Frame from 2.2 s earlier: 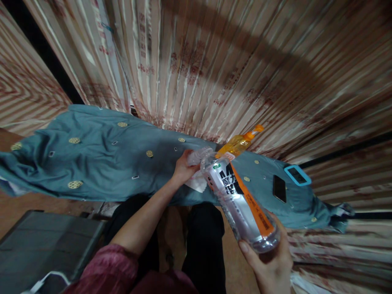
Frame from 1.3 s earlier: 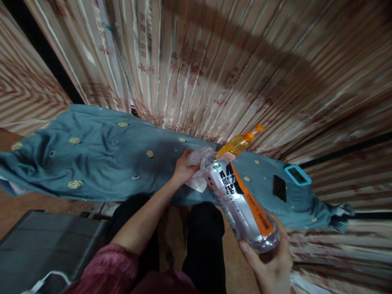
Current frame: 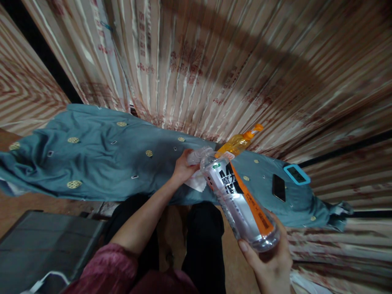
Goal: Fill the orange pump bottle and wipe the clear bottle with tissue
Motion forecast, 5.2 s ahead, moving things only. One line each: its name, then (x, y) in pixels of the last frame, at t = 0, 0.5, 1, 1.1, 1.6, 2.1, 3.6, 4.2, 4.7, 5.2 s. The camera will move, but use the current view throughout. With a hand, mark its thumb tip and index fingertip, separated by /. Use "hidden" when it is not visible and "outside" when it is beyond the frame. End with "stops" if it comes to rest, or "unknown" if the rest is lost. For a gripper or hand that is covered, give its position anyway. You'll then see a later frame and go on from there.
right hand: (240, 231)/(264, 211) (240, 230)/(264, 213) (239, 232)/(264, 212) (240, 232)/(264, 212) (240, 233)/(264, 213) (240, 232)/(264, 212) (244, 235)/(265, 213) (245, 236)/(264, 214) (246, 233)/(267, 211) (246, 233)/(269, 212)

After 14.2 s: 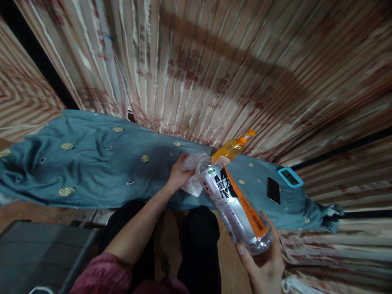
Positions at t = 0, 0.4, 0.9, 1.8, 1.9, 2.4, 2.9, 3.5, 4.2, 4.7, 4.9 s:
left hand: (197, 169)/(190, 159) (198, 168)/(191, 158) (192, 161)/(191, 159) (196, 165)/(190, 158) stops

